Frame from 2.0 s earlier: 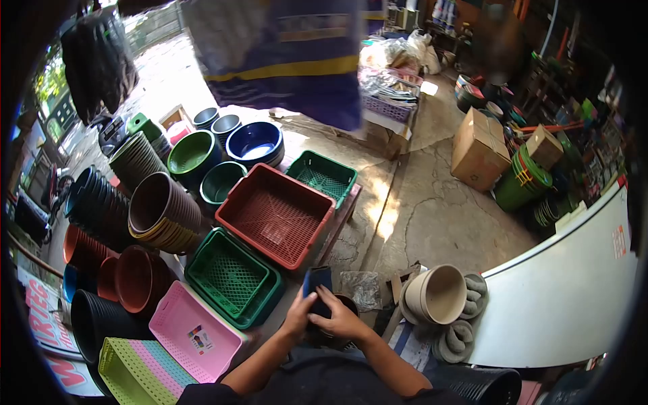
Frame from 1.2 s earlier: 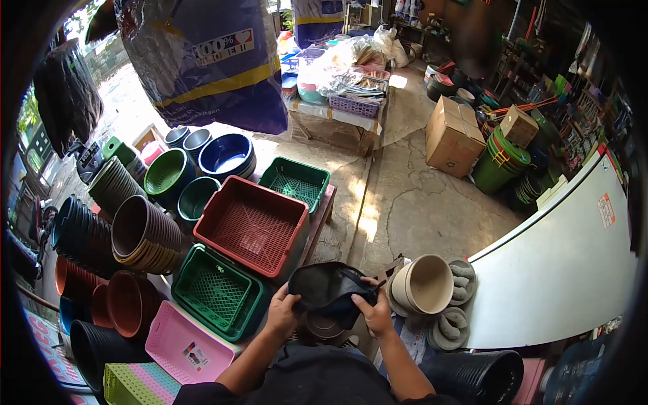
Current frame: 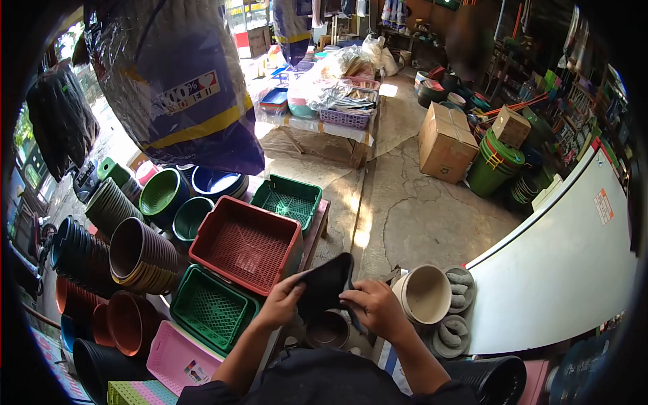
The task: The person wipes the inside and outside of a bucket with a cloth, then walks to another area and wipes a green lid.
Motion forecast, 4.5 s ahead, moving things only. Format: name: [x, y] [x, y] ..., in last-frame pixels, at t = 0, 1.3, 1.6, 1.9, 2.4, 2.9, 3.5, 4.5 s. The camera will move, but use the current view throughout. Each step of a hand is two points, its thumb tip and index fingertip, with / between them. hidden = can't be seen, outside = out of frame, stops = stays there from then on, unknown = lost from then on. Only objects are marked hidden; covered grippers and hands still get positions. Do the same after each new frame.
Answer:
blue and black cloth: [326, 286] [325, 301] [323, 304] [324, 304] [328, 303] [334, 299] [366, 289] [380, 291]
left hand: [304, 285]/[314, 274] [313, 310]/[327, 292] [302, 309]/[316, 296] [296, 296]/[303, 289] [309, 301]/[313, 295] [312, 307]/[306, 295] [339, 313]/[338, 304] [338, 312]/[337, 301]
right hand: [349, 305]/[344, 292] [349, 303]/[354, 289] [354, 298]/[358, 287] [354, 295]/[361, 285] [345, 299]/[348, 278] [349, 286]/[343, 277] [393, 275]/[392, 264] [414, 261]/[419, 252]

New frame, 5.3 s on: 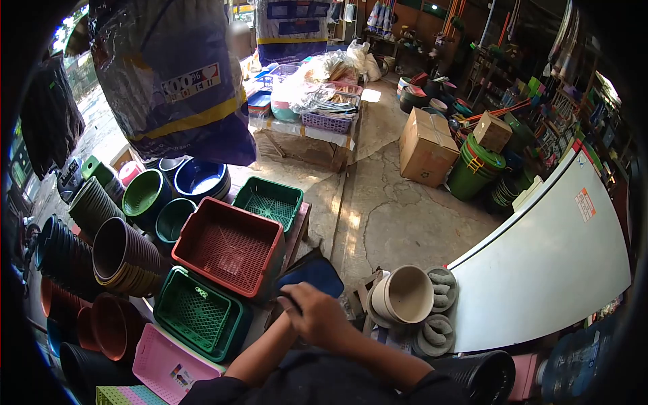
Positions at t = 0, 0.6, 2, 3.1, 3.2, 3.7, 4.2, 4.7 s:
blue and black cloth: [312, 276] [303, 293] [346, 300] [408, 268] [408, 267] [404, 269] [406, 272] [397, 278]
left hand: [295, 281]/[317, 272] [300, 274]/[325, 269] [315, 321]/[321, 314] [370, 286]/[371, 276] [366, 288]/[366, 279] [362, 300]/[362, 290] [355, 306]/[357, 300] [350, 314]/[363, 292]
right hand: [283, 302]/[285, 290] [309, 289]/[313, 279] [365, 286]/[356, 276] [438, 255]/[437, 240] [436, 255]/[436, 243] [436, 243]/[439, 238] [442, 242]/[445, 238] [426, 244]/[431, 239]

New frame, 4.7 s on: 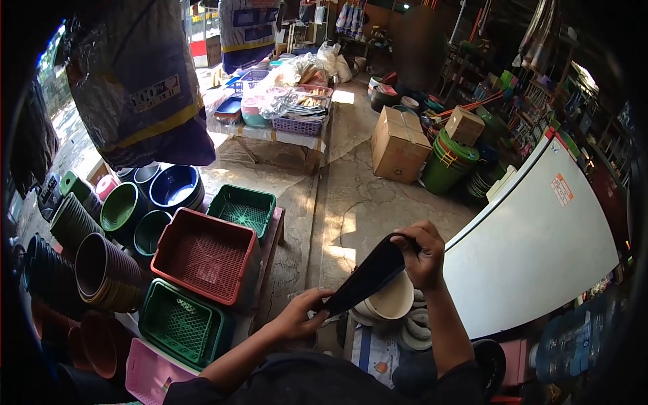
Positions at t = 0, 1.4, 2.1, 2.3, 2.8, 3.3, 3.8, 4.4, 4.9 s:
blue and black cloth: [367, 275] [288, 290] [301, 309] [300, 310] [295, 310] [290, 315] [287, 298] [287, 299] [292, 305]
left hand: [325, 314]/[335, 292] [277, 262]/[278, 249] [292, 301]/[300, 282] [290, 303]/[299, 284] [278, 297]/[283, 283] [260, 305]/[268, 293] [254, 283]/[258, 277] [258, 285]/[255, 281] [294, 287]/[287, 281]
right hand: [393, 241]/[397, 235] [282, 345]/[279, 335] [311, 293]/[310, 285] [311, 293]/[311, 285] [314, 302]/[324, 290] [319, 301]/[319, 299] [314, 285]/[321, 278] [313, 281]/[319, 276] [292, 288]/[296, 273]

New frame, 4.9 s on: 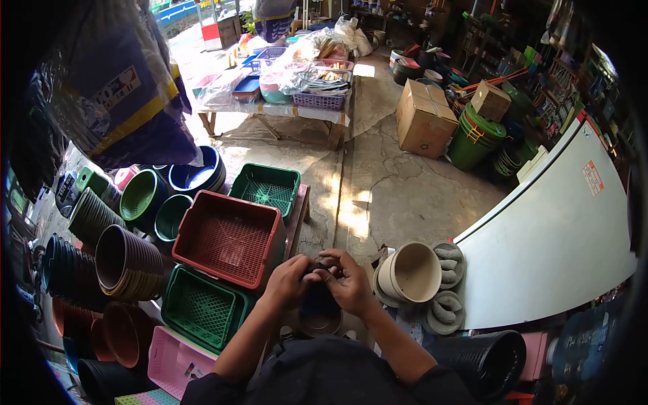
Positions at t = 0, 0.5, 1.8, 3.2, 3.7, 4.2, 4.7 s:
blue and black cloth: [318, 294] [314, 290] [315, 295] [314, 287] [308, 291] [317, 276] [325, 287]
left hand: [321, 275]/[313, 267] [290, 267]/[292, 265] [302, 279]/[298, 277] [293, 277]/[306, 274] [297, 278]/[299, 278] [298, 259]/[302, 261] [296, 290]/[313, 293]
right hand: [318, 275]/[323, 259] [344, 304]/[342, 290] [321, 291]/[318, 277] [341, 271]/[336, 268] [355, 292]/[365, 289] [360, 274]/[335, 268] [337, 288]/[332, 276]

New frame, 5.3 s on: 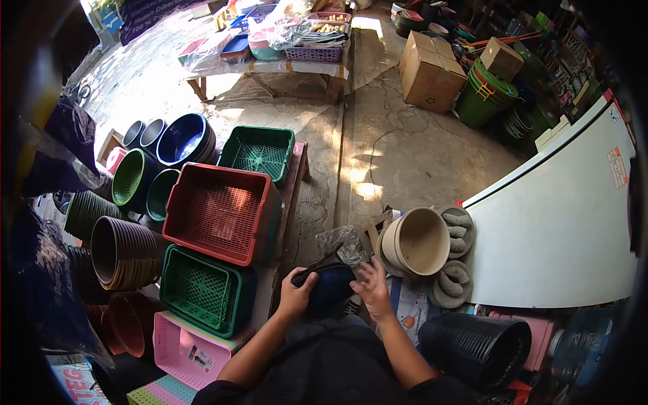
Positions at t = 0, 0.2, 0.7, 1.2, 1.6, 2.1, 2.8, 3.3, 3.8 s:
blue and black cloth: [327, 287] [332, 292] [328, 289] [344, 291] [341, 285] [342, 286] [344, 287] [345, 288] [340, 281]
stack of brown buckets with yellow handles: [317, 302] [317, 302] [317, 302] [317, 302] [320, 256] [319, 257] [322, 260] [324, 260] [321, 248]
left hand: [313, 273]/[313, 274] [334, 297]/[327, 288] [339, 284]/[335, 264] [303, 294]/[296, 288] [308, 288]/[301, 283] [303, 287]/[298, 286] [304, 288]/[298, 285] [303, 281]/[303, 285] [296, 268]/[298, 272]
right hand: [353, 284]/[366, 261] [338, 301]/[345, 260] [326, 302]/[323, 294] [345, 289]/[345, 288] [343, 285]/[349, 281] [346, 285]/[348, 284] unknown

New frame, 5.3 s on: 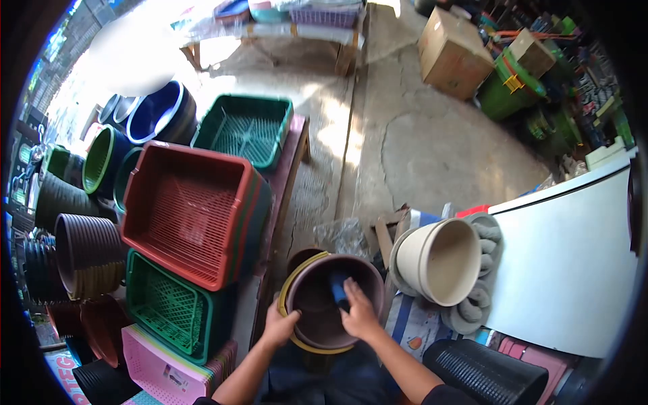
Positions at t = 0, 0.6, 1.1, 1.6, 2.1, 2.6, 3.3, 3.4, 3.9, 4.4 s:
blue and black cloth: [339, 289] hidden hidden hidden hidden hidden hidden hidden hidden [238, 374]
stack of brown buckets with yellow handles: [332, 302] [350, 314] [351, 317] [366, 319] [387, 353] [386, 345] [351, 341] [334, 335] [336, 348] [298, 351]
left hand: [299, 311]/[294, 294] [293, 366]/[288, 339] [278, 386]/[271, 358] [307, 399]/[306, 369] [318, 397]/[318, 370] [319, 382]/[315, 357] [284, 389]/[287, 364] [265, 381]/[263, 355] [267, 375]/[260, 358] [187, 326]/[223, 324]
right hand: [342, 310]/[347, 281] [332, 321]/[340, 307] [312, 321]/[310, 305] [358, 295]/[356, 283] [314, 340]/[305, 326] [369, 288]/[349, 282] [364, 293]/[360, 277] [362, 304]/[363, 285] [276, 355]/[268, 344] [237, 401]/[231, 366]

